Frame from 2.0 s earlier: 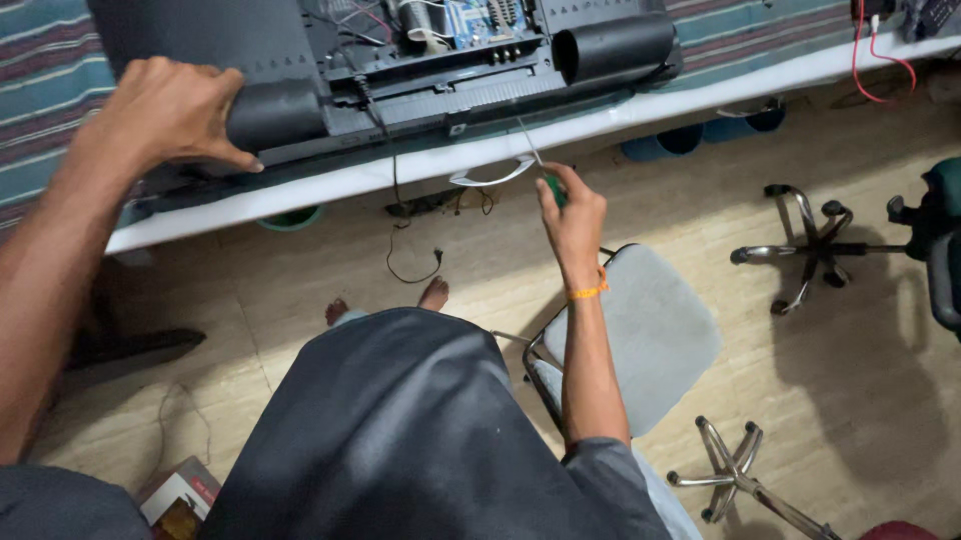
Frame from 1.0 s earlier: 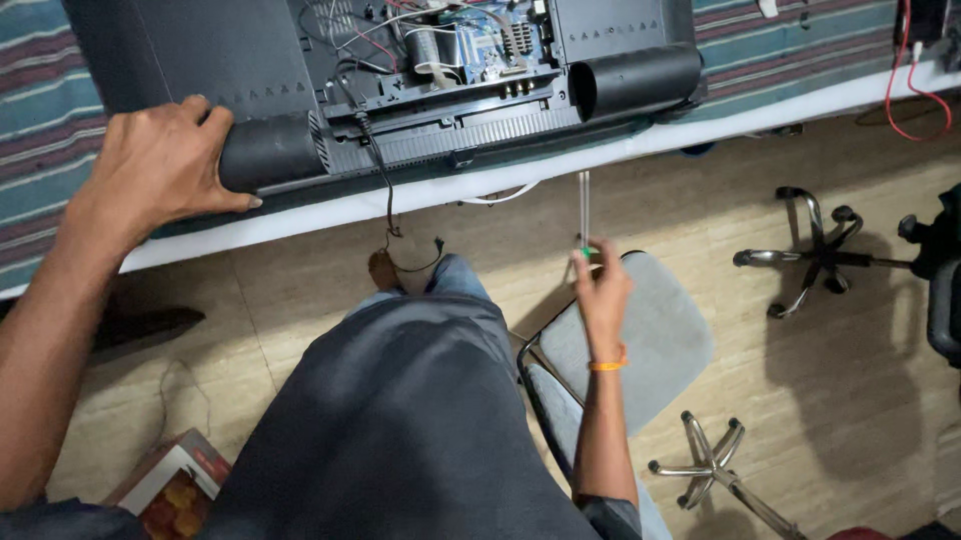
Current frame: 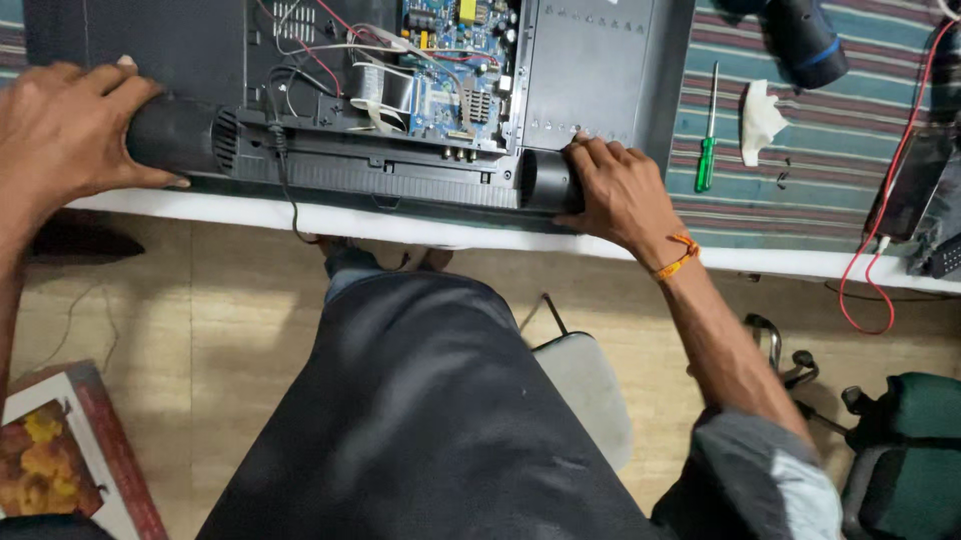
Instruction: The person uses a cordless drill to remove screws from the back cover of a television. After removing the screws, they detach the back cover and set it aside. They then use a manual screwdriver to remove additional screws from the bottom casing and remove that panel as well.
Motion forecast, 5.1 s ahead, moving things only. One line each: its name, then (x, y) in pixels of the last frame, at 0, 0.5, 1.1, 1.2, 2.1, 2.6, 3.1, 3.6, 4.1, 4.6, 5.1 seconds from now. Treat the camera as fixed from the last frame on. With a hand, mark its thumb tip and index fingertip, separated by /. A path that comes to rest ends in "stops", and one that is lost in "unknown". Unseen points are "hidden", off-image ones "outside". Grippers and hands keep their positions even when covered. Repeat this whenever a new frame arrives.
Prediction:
black television: (368, 75) (369, 82) (402, 54) (404, 54) (385, 60) (381, 61) (361, 62) stops
left hand: (174, 191)/(150, 87) (175, 180)/(149, 82) (270, 140)/(226, 89) (274, 131)/(230, 89) (264, 108)/(223, 90) (265, 143)/(218, 89) (247, 186)/(205, 89) (275, 153)/(259, 130) (277, 141)/(267, 128) (280, 159)/(269, 131) (280, 143)/(276, 120)
right hand: (557, 221)/(570, 146) (573, 220)/(586, 152) (549, 220)/(564, 139) (548, 221)/(566, 137) (544, 217)/(562, 150) (550, 219)/(556, 146) (519, 218)/(541, 143) (499, 162)/(503, 136) (487, 162)/(502, 143) (480, 159)/(480, 138) (474, 163)/(488, 146)

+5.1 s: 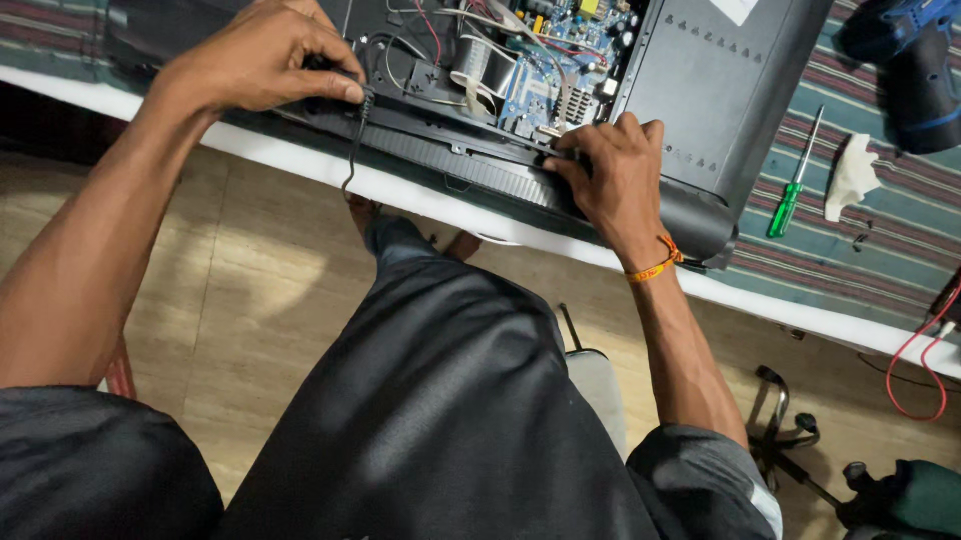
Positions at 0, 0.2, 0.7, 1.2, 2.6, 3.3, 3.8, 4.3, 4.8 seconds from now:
long black plastic port panel: (458, 129) (453, 136) (453, 142) (441, 191) (413, 170) (405, 160) (466, 181) (686, 140) (638, 151)
small black plastic piece: hidden hidden hidden hidden hidden hidden hidden (355, 97) (333, 16)
black power cord: (353, 165) (353, 165) (353, 165) (328, 174) (343, 181) (349, 184) (321, 169) (343, 171) (343, 171)
left hand: (355, 104)/(355, 79) (351, 111)/(352, 83) (353, 46)/(341, 41) (360, 59)/(364, 105) (347, 29)/(349, 69) (337, 40)/(347, 81) (342, 58)/(355, 94) (359, 111)/(344, 98) (341, 16)/outside
right hand: (547, 163)/(566, 148) (538, 174)/(562, 167) (545, 177)/(561, 172) (429, 133)/(386, 154) (385, 151)/(412, 145) (386, 162)/(416, 156) (435, 171)/(455, 157) (702, 77)/(674, 63) (639, 97)/(619, 104)

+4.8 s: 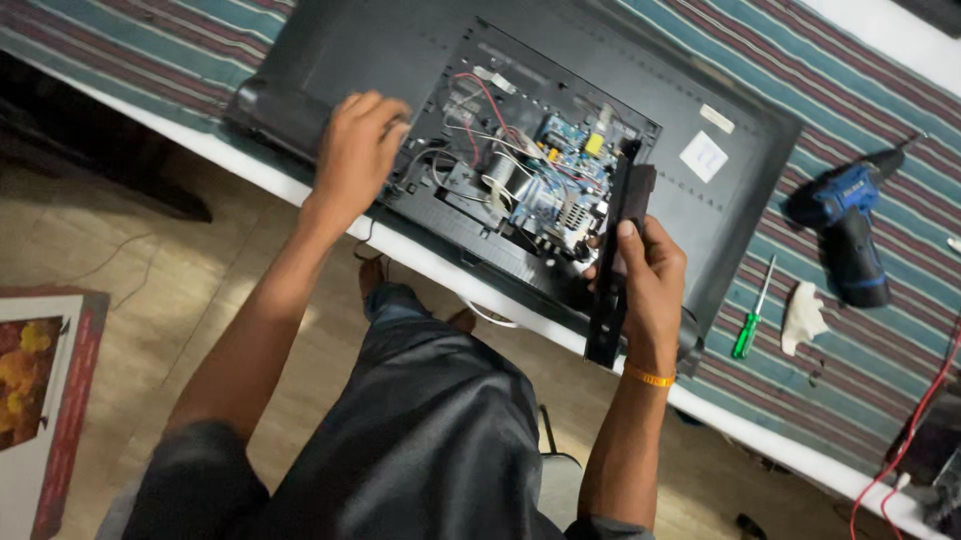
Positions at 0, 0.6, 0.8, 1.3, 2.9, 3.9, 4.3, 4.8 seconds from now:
long black plastic port panel: (620, 266) (553, 243) (499, 201) (239, 24) (210, 33) stops
small black plastic piece: (399, 127) (418, 105) (372, 42) (153, 27) (72, 19) (72, 19) hidden hidden
black television: (522, 144) (522, 144) (522, 144) (522, 144) (522, 144) (525, 159) (522, 157) (510, 165)
left hand: (406, 129)/(404, 113) (423, 96)/(416, 92) (354, 37)/(350, 39) (139, 26)/(120, 5) (281, 72)/(299, 65) (338, 198)/(345, 132) (336, 199)/(343, 138) (333, 205)/(354, 137)
right hand: (624, 225)/(609, 228) (557, 208)/(549, 211) (490, 167)/(490, 169) (250, 28)/(246, 11) unknown

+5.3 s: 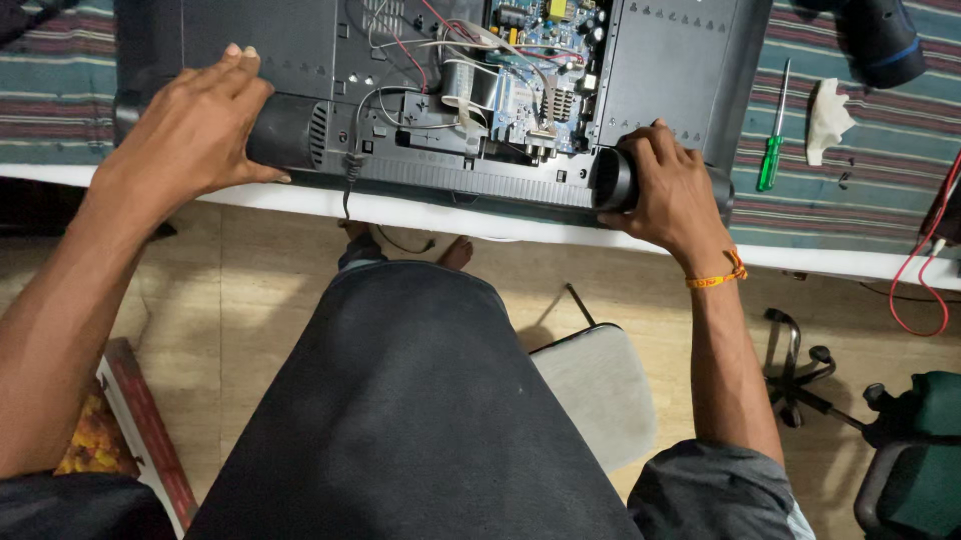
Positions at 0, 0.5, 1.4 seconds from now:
blue and black cordless drill: (875, 33) (875, 33) outside
right hand: (606, 218)/(625, 146) (714, 105)/(762, 60) outside

